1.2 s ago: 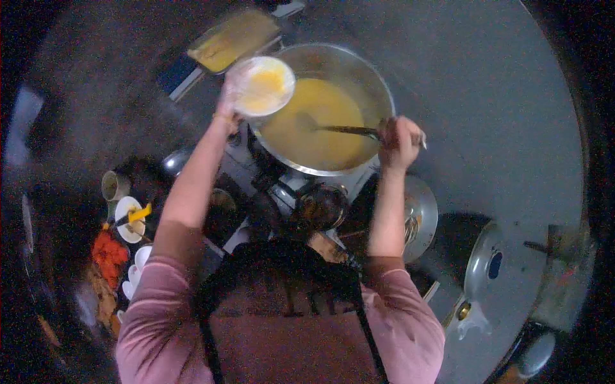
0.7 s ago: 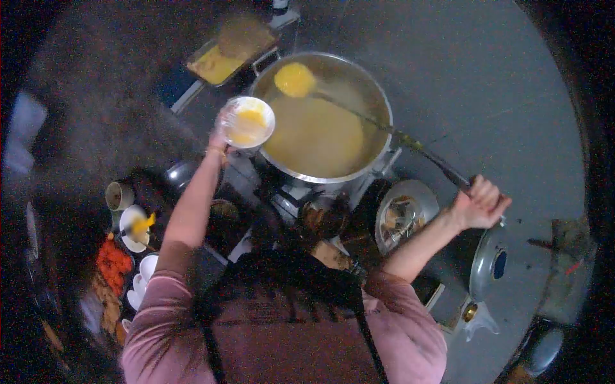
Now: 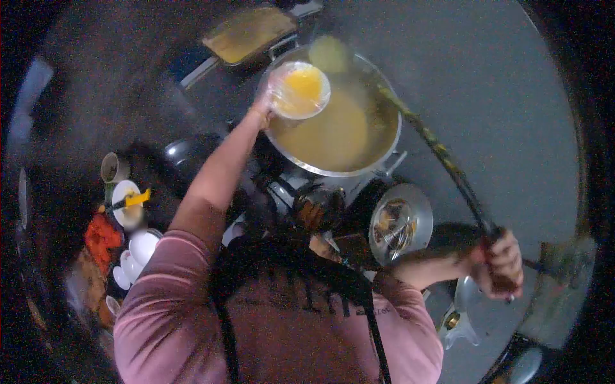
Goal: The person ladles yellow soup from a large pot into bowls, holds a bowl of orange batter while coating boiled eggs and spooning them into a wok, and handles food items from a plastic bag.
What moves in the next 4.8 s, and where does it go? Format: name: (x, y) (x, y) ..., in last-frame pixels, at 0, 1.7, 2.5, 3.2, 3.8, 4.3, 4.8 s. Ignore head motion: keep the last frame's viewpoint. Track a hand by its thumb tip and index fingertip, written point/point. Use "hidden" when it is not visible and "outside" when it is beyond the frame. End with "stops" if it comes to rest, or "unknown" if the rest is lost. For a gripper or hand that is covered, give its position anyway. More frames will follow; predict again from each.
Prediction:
long metal ladle: (421, 132) (319, 124) (242, 163) stops
white bowl with pink flower pattern: (299, 90) (233, 128) (200, 253) (210, 256) (192, 261) stops
clear plastic bag of yellow soup: (297, 90) (242, 122) (209, 243) (218, 246) (208, 253) (198, 259) (210, 246)
left hand: (278, 72)/(290, 73) (221, 113)/(227, 103) (190, 234)/(200, 225) (205, 238)/(214, 244) (208, 249)/(200, 243) (197, 265)/(190, 259) (223, 228)/(211, 222)
right hand: (516, 290)/(499, 278) (331, 119)/(343, 122) (180, 230)/(185, 233) (203, 232)/(209, 233) (203, 245)/(204, 241) (209, 253)/(197, 246) (205, 246)/(201, 246)

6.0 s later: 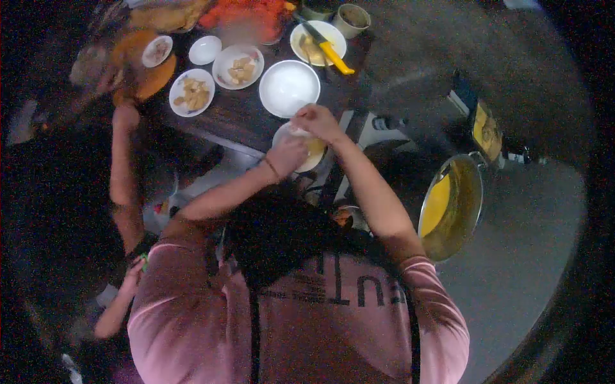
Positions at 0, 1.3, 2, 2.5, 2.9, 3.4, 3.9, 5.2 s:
white bowl with pink flower pattern: (299, 148) (299, 148) (299, 148) (299, 148) (304, 131) (307, 120) (320, 110) hidden
clear plastic bag of yellow soup: (306, 144) (268, 151) (171, 250) hidden hidden hidden hidden hidden
left hand: (303, 153)/(304, 150) (258, 169)/(269, 152) (196, 271)/(183, 249) (249, 144)/(242, 124) (377, 138)/(387, 125) (306, 105)/(302, 103) (210, 80)/(211, 80) unknown
right hand: (299, 120)/(301, 120) (281, 145)/(274, 141) (223, 181)/(210, 172) (313, 134)/(300, 118) (364, 145)/(361, 128) (324, 129)/(329, 129) (336, 106)/(336, 105) unknown

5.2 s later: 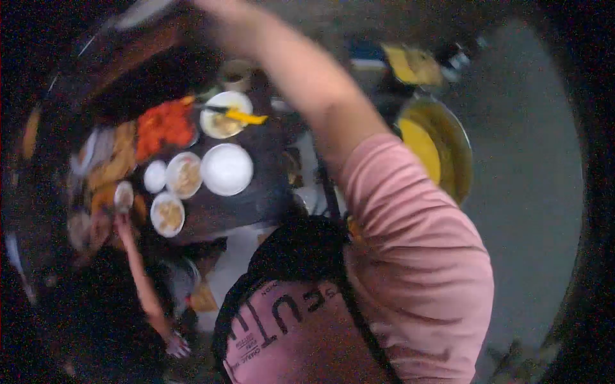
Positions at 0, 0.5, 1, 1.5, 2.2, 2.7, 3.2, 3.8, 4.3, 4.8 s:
long metal ladle: hidden (431, 138) (432, 105) (494, 153) (470, 130) (458, 137) (463, 121) (464, 144) (485, 180) (464, 193)
plain white bowl: (227, 169) (227, 169) (227, 169) (224, 164) (221, 163) (213, 157) (350, 102) (369, 91) (399, 95) (411, 103)

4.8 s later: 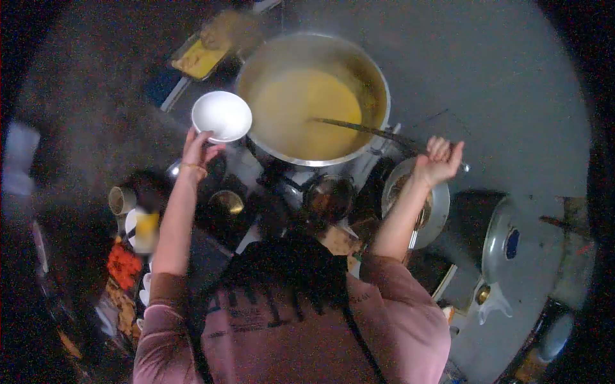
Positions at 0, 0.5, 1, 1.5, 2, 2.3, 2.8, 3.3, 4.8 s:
long metal ladle: (380, 133) (392, 135) (410, 114) (355, 133) (386, 113) (388, 112) (343, 134) (376, 117) (229, 143)
plain white bowl: (222, 116) (261, 112) (264, 83) (226, 99) (253, 100) (260, 92) (240, 87) (238, 108) (114, 354)
left hand: (215, 131)/(207, 122) (253, 119)/(242, 112) (253, 101)/(258, 96) (217, 113)/(212, 102) (243, 113)/(236, 104) (251, 107)/(245, 97) (228, 105)/(225, 94) (229, 121)/(223, 109) (203, 312)/(197, 308)
right hand: (469, 147)/(456, 162) (526, 244)/(508, 246) (513, 286)/(498, 265) (431, 129)/(418, 147) (529, 222)/(506, 228) (529, 241)/(508, 243) (393, 121)/(389, 135) (512, 198)/(493, 207) (206, 112)/(211, 114)

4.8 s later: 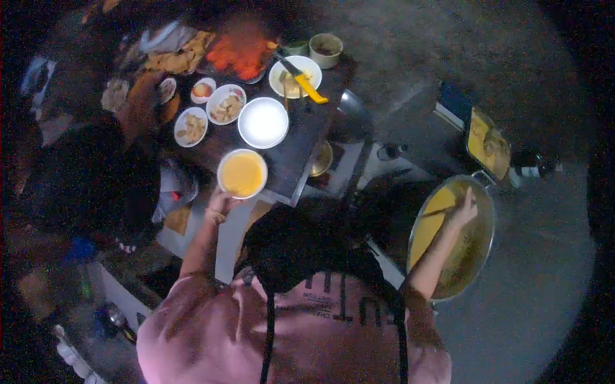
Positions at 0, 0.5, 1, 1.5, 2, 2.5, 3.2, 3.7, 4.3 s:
long metal ladle: (447, 209) (492, 274) (468, 281) (506, 251) (509, 306) (521, 295) (532, 309) (546, 332) (511, 307)
plain white bowl: (242, 174) (182, 184) stops
plain white bowl: (262, 122) (262, 122) (262, 122) (224, 136) (311, 77) (417, 67) (475, 157) (500, 173) (474, 143)
left hand: (236, 190)/(234, 178) (240, 181)/(248, 181) (217, 104)/(218, 110) (209, 150)/(211, 155) (295, 92)/(290, 71) (424, 82)/(415, 83) (494, 167)/(487, 147) (510, 187)/(508, 172) (494, 158)/(490, 137)
right hand: (472, 188)/(468, 190) (513, 289)/(508, 292) (462, 266)/(463, 276) (496, 242)/(497, 250) (490, 316)/(491, 318) (533, 309)/(527, 312) unknown

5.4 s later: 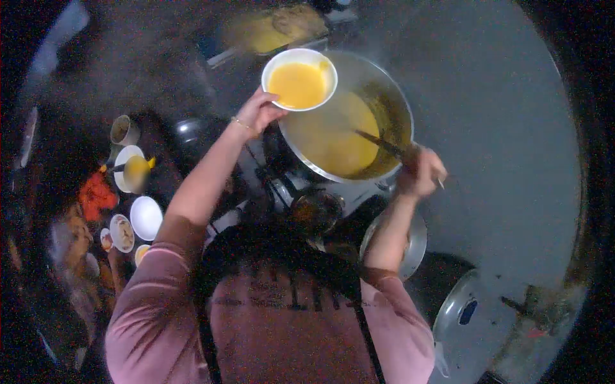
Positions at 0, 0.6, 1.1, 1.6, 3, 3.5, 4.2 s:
long metal ladle: (389, 148) (419, 142) (419, 137) (350, 152) (287, 102) (312, 114) (349, 156)
plain white bowl: (299, 80) (284, 95) (292, 102) (197, 201) (182, 237) stops
plain white bowl: (147, 218) (147, 218) (147, 218) (147, 218) (145, 217) (115, 220) (176, 101)
left hand: (276, 93)/(279, 80) (268, 104)/(267, 91) (275, 117)/(277, 104) (193, 219)/(189, 206) (140, 230)/(137, 228) (115, 230)/(114, 223) (159, 109)/(154, 88)
right hand: (434, 156)/(425, 165) (514, 262)/(496, 264) (516, 270)/(499, 274) (370, 129)/(372, 138) (267, 95)/(277, 104) (301, 113)/(309, 113) (357, 172)/(369, 188)

